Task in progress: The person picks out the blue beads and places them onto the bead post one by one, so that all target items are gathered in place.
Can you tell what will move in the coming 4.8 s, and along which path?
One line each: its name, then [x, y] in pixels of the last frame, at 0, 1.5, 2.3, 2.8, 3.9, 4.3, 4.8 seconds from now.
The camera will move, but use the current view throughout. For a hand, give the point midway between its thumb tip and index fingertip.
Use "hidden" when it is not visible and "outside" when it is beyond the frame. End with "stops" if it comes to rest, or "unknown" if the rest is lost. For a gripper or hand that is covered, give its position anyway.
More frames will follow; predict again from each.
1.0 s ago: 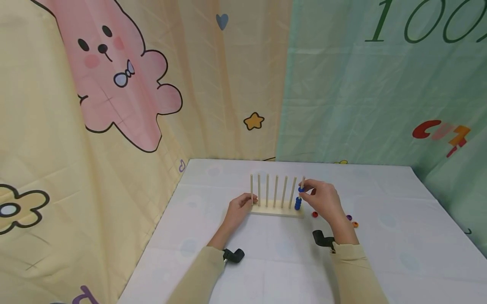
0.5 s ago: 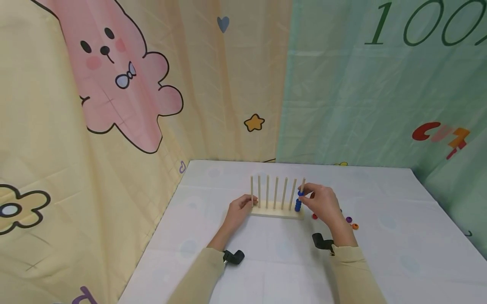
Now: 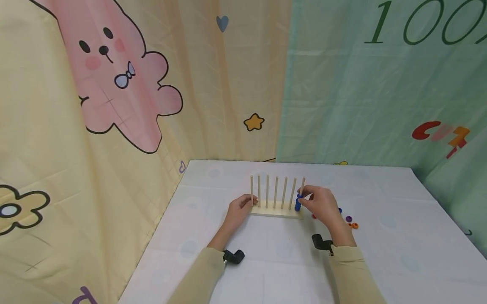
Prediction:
right hand: [298, 198] [301, 200] [319, 202] [329, 207] [329, 212] stops

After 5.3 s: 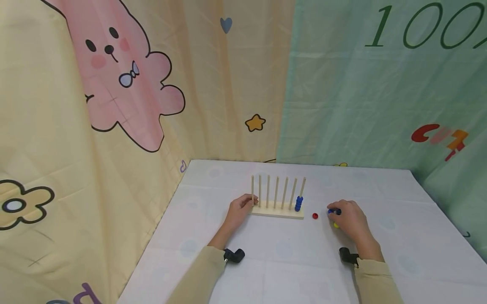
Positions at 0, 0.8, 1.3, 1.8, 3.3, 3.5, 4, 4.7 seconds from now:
blue bead: [331, 211] [330, 208] [330, 205] [328, 201] [317, 183] [315, 182] [312, 178] [306, 177]
right hand: [329, 214] [328, 209] [327, 208] [326, 202] [314, 185] [312, 182] [309, 178] [303, 178]

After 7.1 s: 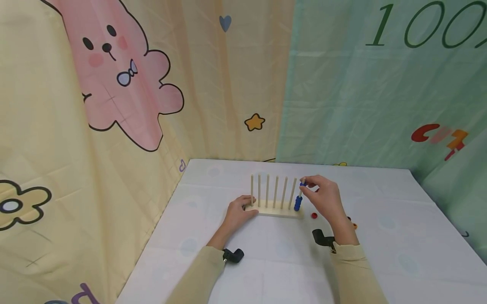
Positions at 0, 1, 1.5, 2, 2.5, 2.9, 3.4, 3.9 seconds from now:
blue bead: [303, 184] [302, 189] [301, 191] [301, 193] stops
right hand: [300, 184] [299, 190] [299, 193] [298, 195] [297, 197] [296, 198] [300, 197] [308, 197]

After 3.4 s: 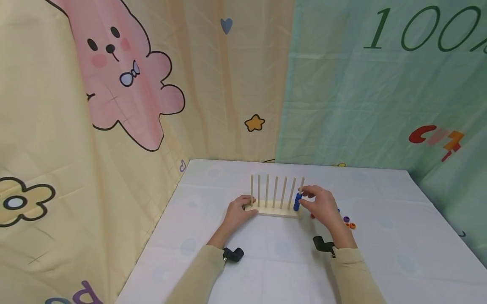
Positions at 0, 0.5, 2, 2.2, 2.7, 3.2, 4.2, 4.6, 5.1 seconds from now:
right hand: [299, 196] [307, 197] [335, 211] [335, 213] [333, 217] [333, 219] [334, 217] [334, 214] [333, 212]

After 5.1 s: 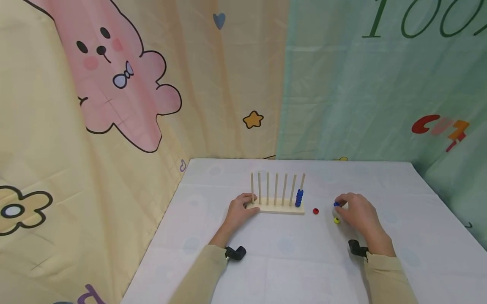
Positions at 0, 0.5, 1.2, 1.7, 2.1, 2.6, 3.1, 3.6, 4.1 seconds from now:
blue bead: [336, 204] [334, 201] [332, 195] [328, 190] [324, 186] [319, 181] [314, 177] [308, 174] [306, 174]
right hand: [335, 208] [332, 205] [330, 199] [327, 194] [323, 189] [317, 184] [312, 179] [307, 177] [304, 176]

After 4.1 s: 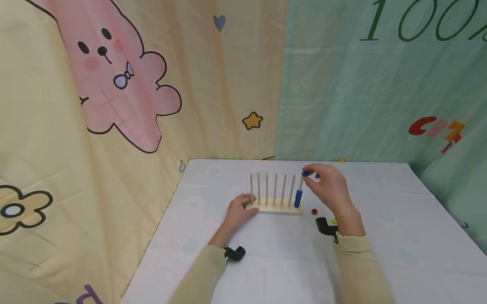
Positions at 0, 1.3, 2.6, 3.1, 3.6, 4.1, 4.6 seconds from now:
blue bead: [305, 174] [303, 176] [302, 182] [301, 184] [300, 188] stops
right hand: [303, 176] [300, 178] [299, 183] [299, 186] [298, 190] stops

